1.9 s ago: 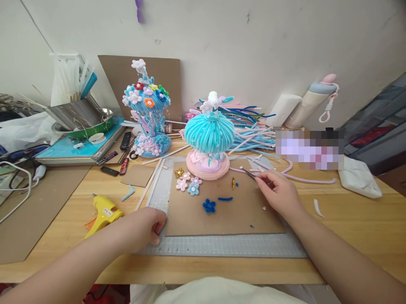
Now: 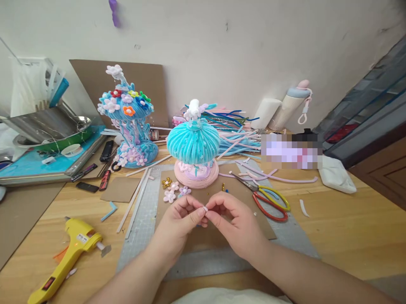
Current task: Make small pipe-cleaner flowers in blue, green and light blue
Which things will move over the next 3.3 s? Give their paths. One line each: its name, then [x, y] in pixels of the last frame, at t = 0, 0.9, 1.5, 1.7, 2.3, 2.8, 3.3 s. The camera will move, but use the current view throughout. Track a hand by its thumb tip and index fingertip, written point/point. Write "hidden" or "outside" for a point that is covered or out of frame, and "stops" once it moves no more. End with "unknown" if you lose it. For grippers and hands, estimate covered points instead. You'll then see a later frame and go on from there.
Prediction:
small pale pink pipe-cleaner coil: [205, 209] [203, 217] [204, 211] [203, 212] [203, 214] [205, 217] [204, 219]
left hand: [207, 208]/[202, 210] [207, 214]/[202, 215] [205, 213]/[203, 212] [206, 214]/[204, 209] [207, 215]/[203, 212] [210, 221]/[205, 215] [206, 223]/[206, 215]
right hand: [207, 212]/[206, 213] [205, 217]/[206, 216] [207, 212]/[208, 214] [208, 213]/[206, 214] [209, 214]/[209, 218] stops

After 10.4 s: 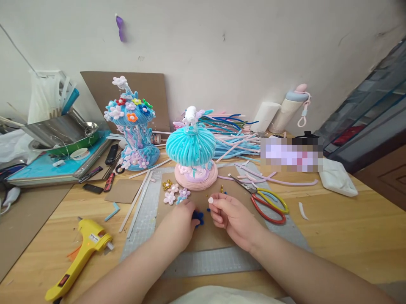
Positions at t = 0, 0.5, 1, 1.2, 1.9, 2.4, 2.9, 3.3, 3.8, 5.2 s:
dark blue pipe-cleaner flower: [199, 218] [197, 207] [199, 206] [200, 208] [199, 209] [200, 210] [199, 208] [200, 209] [197, 211] [200, 217]
small pale pink pipe-cleaner coil: [211, 200] [205, 214] [206, 211] [206, 211] [205, 211] [205, 211] [203, 210] [204, 209] hidden hidden
left hand: [197, 219]/[201, 214] [199, 206]/[196, 209] [202, 208]/[199, 209] [202, 209]/[199, 209] [202, 210]/[199, 209] [204, 211]/[200, 211] [203, 210]/[200, 211] [199, 209]/[199, 209] [205, 211]/[204, 213] [208, 219]/[205, 222]
right hand: [210, 200]/[214, 204] [204, 216]/[207, 217] [210, 214]/[210, 216] [211, 214]/[210, 216] [209, 213]/[209, 215] [211, 215]/[210, 216] [209, 212]/[207, 214] [208, 206]/[213, 218] [208, 212]/[210, 223] [212, 200]/[217, 214]

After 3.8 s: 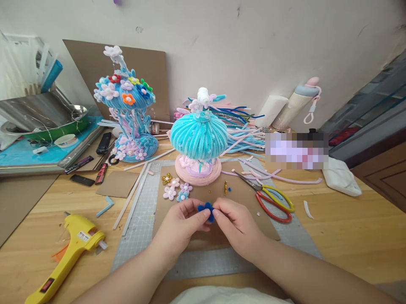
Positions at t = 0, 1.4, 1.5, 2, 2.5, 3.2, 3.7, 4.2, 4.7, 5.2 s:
dark blue pipe-cleaner flower: [206, 211] [209, 218] [209, 218] [203, 208] [210, 205] [210, 209] [215, 208] [215, 211] [214, 215] [210, 208]
left hand: [214, 211]/[211, 211] [215, 218]/[210, 221] [215, 218]/[210, 221] [211, 207]/[206, 212] [207, 202]/[208, 206] [207, 204]/[201, 211] [203, 202]/[201, 210] [214, 210]/[206, 215] [211, 211]/[208, 209] [210, 209]/[205, 212]
right hand: [214, 211]/[217, 223] [221, 198]/[225, 214] [217, 202]/[221, 214] [211, 213]/[217, 226] [217, 206]/[222, 219] [208, 206]/[208, 211] [213, 206]/[216, 211] [211, 210]/[219, 216] [207, 219]/[217, 222] [207, 207]/[213, 213]

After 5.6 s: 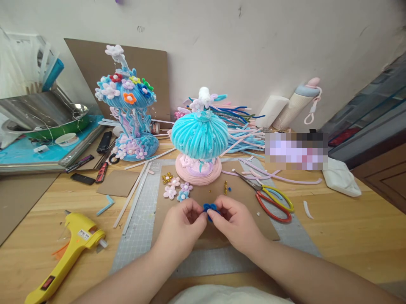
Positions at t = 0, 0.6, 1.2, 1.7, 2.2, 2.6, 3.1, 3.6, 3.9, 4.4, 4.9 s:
left hand: [208, 213]/[204, 218] [206, 214]/[205, 219] [204, 212]/[202, 217] [205, 210]/[205, 212] [206, 210]/[204, 213] [210, 203]/[205, 206] [211, 206]/[205, 204] [212, 209]/[204, 211] [211, 213]/[208, 216] [211, 208]/[202, 211] [209, 213]/[204, 217]
right hand: [210, 211]/[217, 218] [209, 213]/[217, 221] [208, 211]/[212, 216] [210, 211]/[213, 215] [209, 209]/[212, 214] [213, 204]/[214, 212] [211, 206]/[212, 214] [211, 208]/[213, 216] [213, 214]/[220, 220] [211, 210]/[216, 222] [213, 214]/[223, 225]

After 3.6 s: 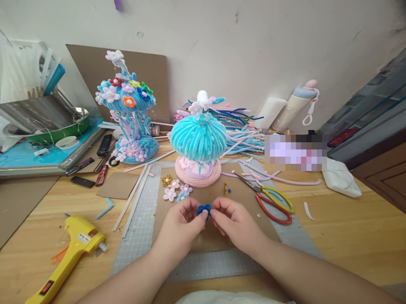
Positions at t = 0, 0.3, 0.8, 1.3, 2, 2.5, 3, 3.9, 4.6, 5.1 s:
dark blue pipe-cleaner flower: [204, 210] [208, 214] [205, 209] [207, 214] [210, 216] [207, 209] [207, 214] [192, 202] [192, 195] [199, 198]
small pale pink pipe-cleaner coil: [205, 212] [205, 212] [205, 211] hidden hidden [206, 208] [207, 214] hidden hidden [199, 198]
left hand: [211, 211]/[204, 213] [211, 215]/[208, 218] [211, 210]/[202, 213] [209, 216]/[204, 219] [215, 212]/[205, 218] [211, 208]/[206, 210] [214, 213]/[208, 214] [197, 200]/[197, 202] [193, 195]/[192, 193] [179, 184]/[180, 181]
right hand: [211, 210]/[213, 219] [212, 216]/[220, 222] [211, 212]/[216, 224] [213, 216]/[223, 227] [212, 204]/[211, 211] [212, 205]/[216, 214] [212, 204]/[213, 213] [231, 182]/[231, 187] [206, 221]/[202, 198] [218, 197]/[213, 183]

